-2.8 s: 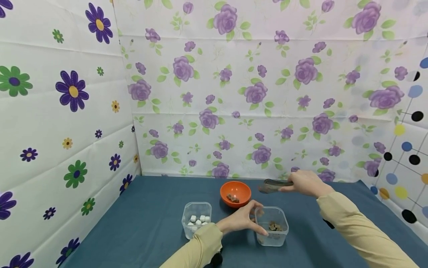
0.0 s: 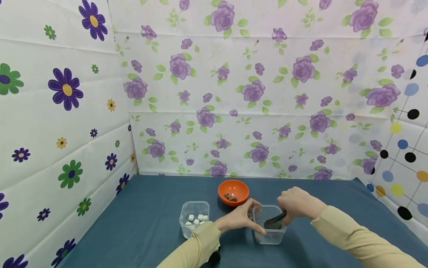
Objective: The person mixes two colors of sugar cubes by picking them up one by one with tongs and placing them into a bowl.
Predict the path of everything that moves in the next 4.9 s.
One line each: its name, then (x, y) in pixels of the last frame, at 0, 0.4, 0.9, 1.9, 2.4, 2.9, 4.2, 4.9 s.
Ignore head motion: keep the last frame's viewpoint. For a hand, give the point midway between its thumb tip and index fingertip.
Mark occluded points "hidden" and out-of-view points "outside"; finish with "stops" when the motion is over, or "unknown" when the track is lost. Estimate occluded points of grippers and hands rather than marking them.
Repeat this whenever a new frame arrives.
metal tongs: (276, 220) (275, 219) (279, 214) (287, 200) (285, 193) (274, 187) (257, 185) (258, 184)
brown sugar cube: hidden hidden (270, 218) (275, 201) (273, 194) (263, 188) (247, 187) hidden
right hand: (282, 218) (282, 216) (288, 213) (298, 202) (295, 197) (283, 189) (264, 185) (264, 188)

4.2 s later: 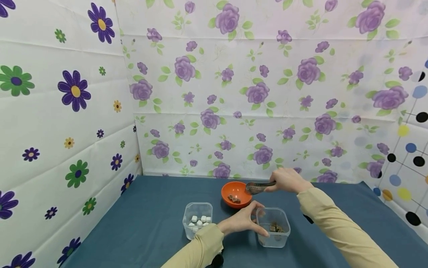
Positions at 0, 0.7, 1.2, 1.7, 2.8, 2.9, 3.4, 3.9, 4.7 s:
metal tongs: (261, 187) (261, 187) (275, 187) (283, 190) (283, 205) (282, 207) (276, 214) (275, 217) (276, 221)
right hand: (268, 187) (268, 190) (281, 190) (292, 193) (292, 205) (291, 207) (284, 211) (280, 212) (282, 216)

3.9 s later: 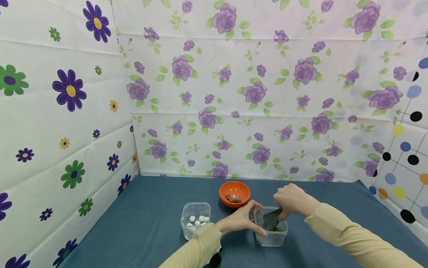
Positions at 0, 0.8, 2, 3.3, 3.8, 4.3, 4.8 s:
metal tongs: (273, 217) (274, 220) (283, 205) (273, 185) (263, 183) (259, 186) (258, 185)
brown sugar cube: hidden hidden (271, 206) (261, 186) (252, 184) (247, 188) hidden
right hand: (278, 212) (280, 215) (292, 207) (280, 189) (270, 186) (266, 187) (265, 189)

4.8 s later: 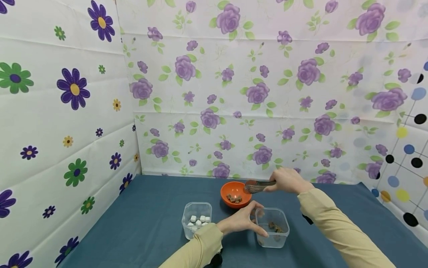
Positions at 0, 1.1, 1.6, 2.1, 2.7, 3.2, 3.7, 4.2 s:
metal tongs: (260, 185) (278, 188) (284, 191) (287, 195) (284, 210) (281, 215) (279, 217) (277, 218)
right hand: (266, 190) (286, 192) (293, 194) (297, 197) (292, 211) (288, 213) (286, 212) (283, 213)

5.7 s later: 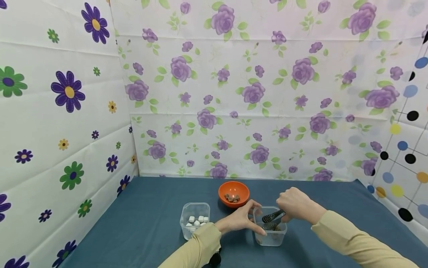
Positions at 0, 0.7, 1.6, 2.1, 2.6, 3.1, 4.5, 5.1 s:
metal tongs: (274, 217) (276, 214) (285, 200) (285, 194) (273, 188) (261, 185) (261, 184) (277, 188)
brown sugar cube: hidden (266, 219) (272, 202) (272, 195) (261, 190) (249, 187) hidden hidden
right hand: (281, 215) (284, 212) (295, 202) (294, 196) (281, 190) (267, 188) (266, 188) (285, 191)

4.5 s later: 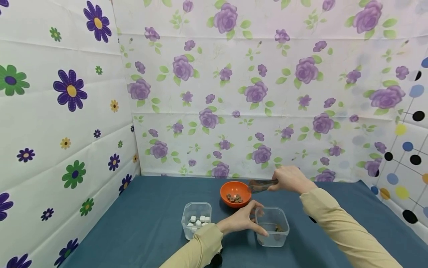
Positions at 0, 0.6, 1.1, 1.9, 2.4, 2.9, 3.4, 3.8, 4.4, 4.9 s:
metal tongs: (263, 185) (279, 189) (283, 191) (286, 203) (280, 211) (277, 215) (276, 219) stops
right hand: (268, 188) (288, 191) (291, 193) (295, 203) (288, 208) (283, 207) (280, 211) stops

